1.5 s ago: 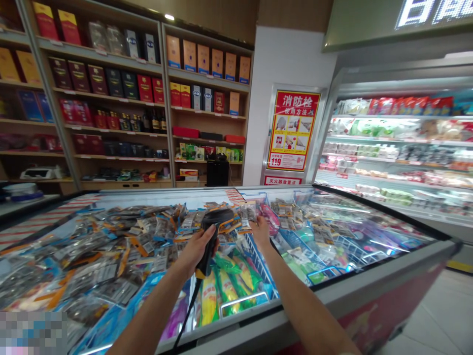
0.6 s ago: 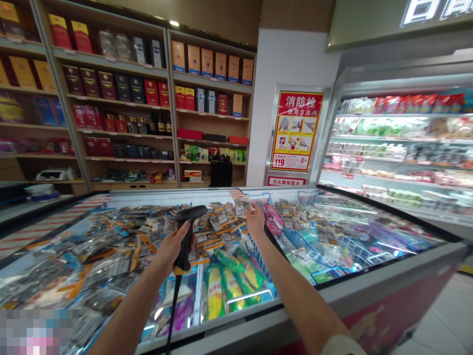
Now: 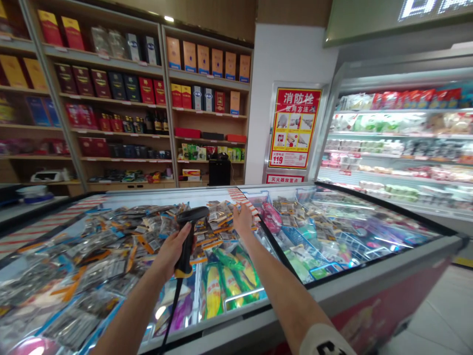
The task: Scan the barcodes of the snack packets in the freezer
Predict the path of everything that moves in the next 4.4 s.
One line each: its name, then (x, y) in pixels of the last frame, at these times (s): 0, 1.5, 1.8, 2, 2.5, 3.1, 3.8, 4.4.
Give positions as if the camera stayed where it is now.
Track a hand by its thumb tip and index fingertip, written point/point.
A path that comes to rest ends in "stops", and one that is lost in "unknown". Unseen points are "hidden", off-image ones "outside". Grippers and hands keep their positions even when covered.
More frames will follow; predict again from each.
black handheld barcode scanner: (188, 231) (219, 229) (221, 229) (219, 228) (208, 230) (214, 227) (216, 225) (219, 225)
left hand: (192, 224)/(196, 238) (222, 224)/(225, 242) (223, 224)/(226, 241) (221, 223)/(225, 239) (211, 226)/(213, 240) (218, 222)/(219, 239) (222, 222)/(222, 234) (223, 223)/(223, 237)

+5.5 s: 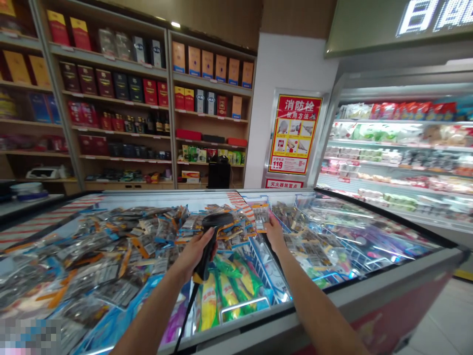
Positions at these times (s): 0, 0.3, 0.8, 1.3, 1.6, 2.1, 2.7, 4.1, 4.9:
black handheld barcode scanner: (212, 233) (223, 238) (213, 231) (204, 228) (206, 228) (221, 238) (227, 228) (201, 231) (220, 237)
orange-edged snack packet: (259, 218) (258, 221) (251, 218) (244, 215) hidden hidden hidden hidden hidden
small brown snack packet: hidden hidden hidden hidden hidden (290, 241) (281, 215) (253, 211) hidden
left hand: (214, 228)/(217, 245) (224, 234)/(226, 251) (215, 228)/(218, 242) (208, 225)/(209, 241) (209, 225)/(212, 242) (225, 234)/(225, 250) (230, 225)/(231, 242) (203, 230)/(205, 246) (223, 235)/(223, 251)

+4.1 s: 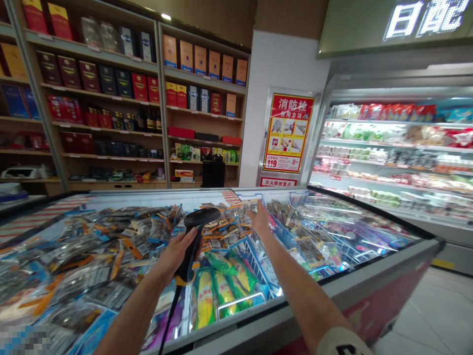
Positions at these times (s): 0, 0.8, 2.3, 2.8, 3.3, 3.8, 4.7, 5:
black handheld barcode scanner: (197, 231) (216, 236) (246, 236) (231, 231) (214, 236) (234, 236) stops
clear packet of brown snacks: hidden hidden (290, 221) (284, 221) (249, 231) (265, 261) stops
left hand: (199, 229)/(201, 245) (219, 234)/(219, 250) (250, 231)/(249, 244) (236, 227)/(236, 244) (218, 231)/(219, 248) (238, 232)/(238, 248) stops
right hand: (250, 211)/(257, 201) (297, 235)/(304, 231) (278, 224)/(283, 219) (276, 222)/(278, 218) (244, 225)/(248, 219) (299, 229)/(304, 225) (277, 221)/(278, 220) (278, 221)/(280, 222)

